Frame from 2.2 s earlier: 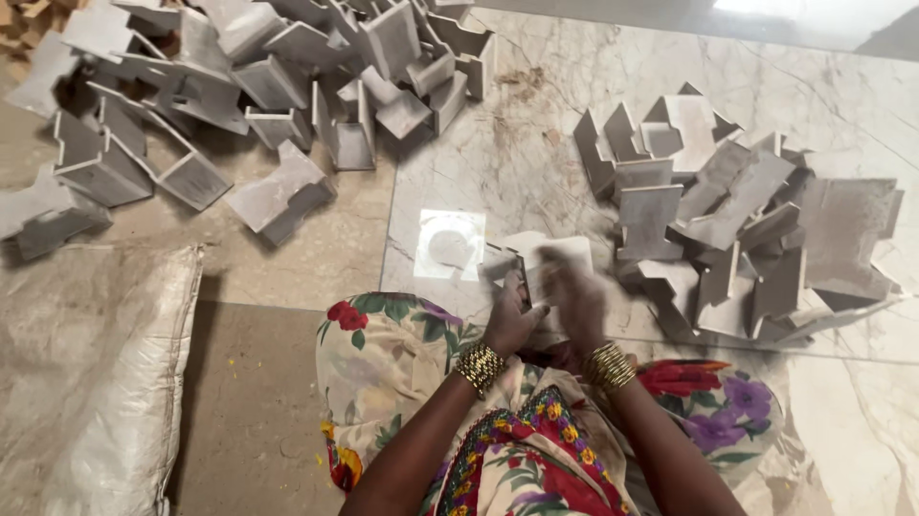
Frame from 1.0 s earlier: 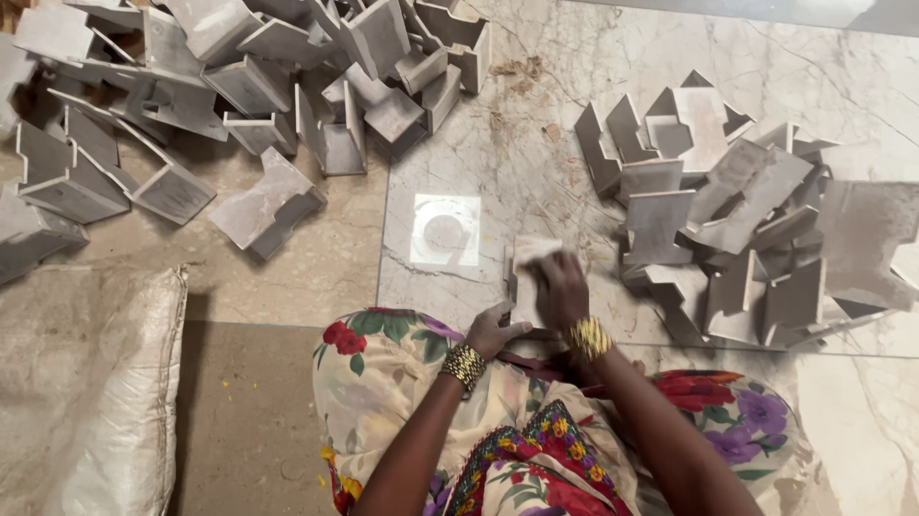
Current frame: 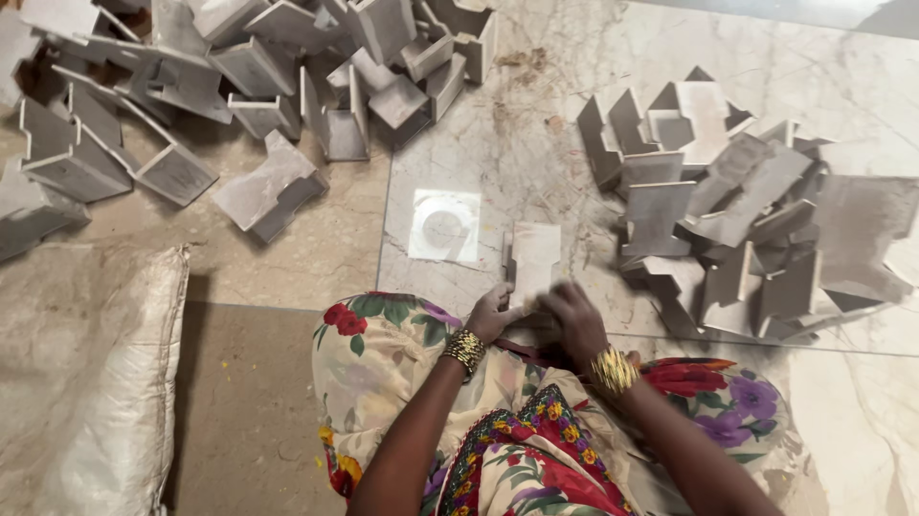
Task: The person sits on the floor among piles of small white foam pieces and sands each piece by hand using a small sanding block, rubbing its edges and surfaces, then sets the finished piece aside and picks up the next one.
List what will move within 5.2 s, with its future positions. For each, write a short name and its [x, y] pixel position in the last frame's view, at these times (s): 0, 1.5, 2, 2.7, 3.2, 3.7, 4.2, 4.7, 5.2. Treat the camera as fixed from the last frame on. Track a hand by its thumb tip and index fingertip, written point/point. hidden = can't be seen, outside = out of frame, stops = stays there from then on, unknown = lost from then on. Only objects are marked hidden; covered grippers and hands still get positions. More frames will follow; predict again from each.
white notched foam holder: [534, 261] [544, 276] [525, 270] [518, 269] [506, 271] [513, 279] [518, 269] [536, 282] [523, 275]
small sanding block: [544, 298] [581, 304] [597, 296] [586, 285] [510, 221] [487, 229] [555, 315] [575, 269] [635, 272]
left hand: [533, 305]/[523, 278] [584, 276]/[581, 246] [531, 304]/[551, 279] [491, 252]/[501, 265] [496, 266]/[494, 269] [495, 260]/[516, 255] [510, 239]/[512, 236] [538, 316]/[537, 295] [523, 296]/[513, 286]
right hand: [547, 303]/[539, 292] [583, 303]/[581, 292] [605, 292]/[605, 282] [586, 289]/[588, 280] [511, 224]/[509, 218] [492, 227]/[496, 218] [566, 318]/[560, 311] [579, 277]/[579, 266] [625, 267]/[631, 263]

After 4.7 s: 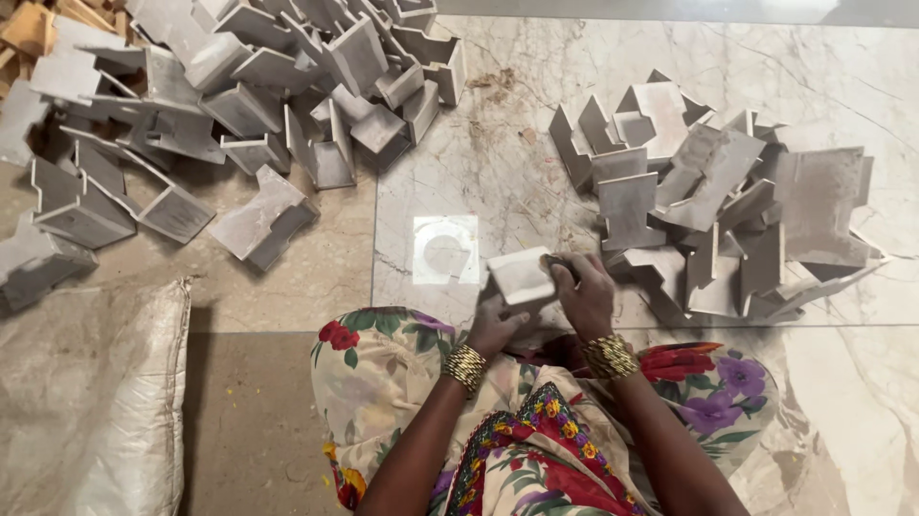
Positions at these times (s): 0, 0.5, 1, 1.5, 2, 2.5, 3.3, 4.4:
white notched foam holder: [521, 282] [508, 277] [572, 279] [589, 265] [598, 246] stops
white notched foam holder: [264, 218] [264, 218] [264, 218] [264, 218] [264, 218] [263, 213] [536, 274] [520, 298]
small sanding block: [551, 262] [612, 262] [625, 271] [604, 274] [583, 277] [563, 279] [569, 289] [497, 268]
left hand: [526, 315]/[524, 295] [509, 296]/[499, 289] [573, 259]/[566, 268] [576, 251]/[544, 244] [563, 218]/[544, 215] [311, 194]/[221, 168] [530, 311]/[501, 248] [471, 245]/[502, 267]
right hand: [556, 270]/[555, 259] [602, 258]/[607, 254] [625, 267]/[625, 260] [579, 300]/[579, 302] [584, 277]/[584, 273] [566, 281]/[566, 274] [577, 280]/[568, 271] [502, 277]/[499, 270]

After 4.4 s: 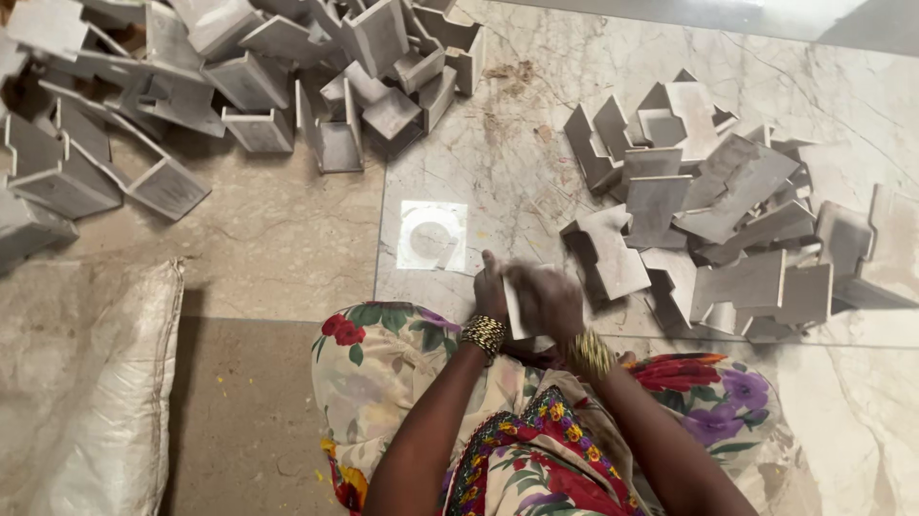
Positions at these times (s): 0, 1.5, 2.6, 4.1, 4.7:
white notched foam holder: [528, 301] [508, 283] [488, 263] [542, 265] [516, 253]
small sanding block: [514, 272] [572, 292] [588, 286] [532, 296] [535, 189]
left hand: [486, 245]/[516, 269] [538, 332]/[532, 312] [517, 300]/[489, 268] [527, 307]/[522, 281] [520, 290]/[505, 268]
right hand: [520, 282]/[516, 274] [577, 292]/[572, 283] [592, 282]/[587, 276] [534, 298]/[525, 281] [526, 180]/[524, 178]

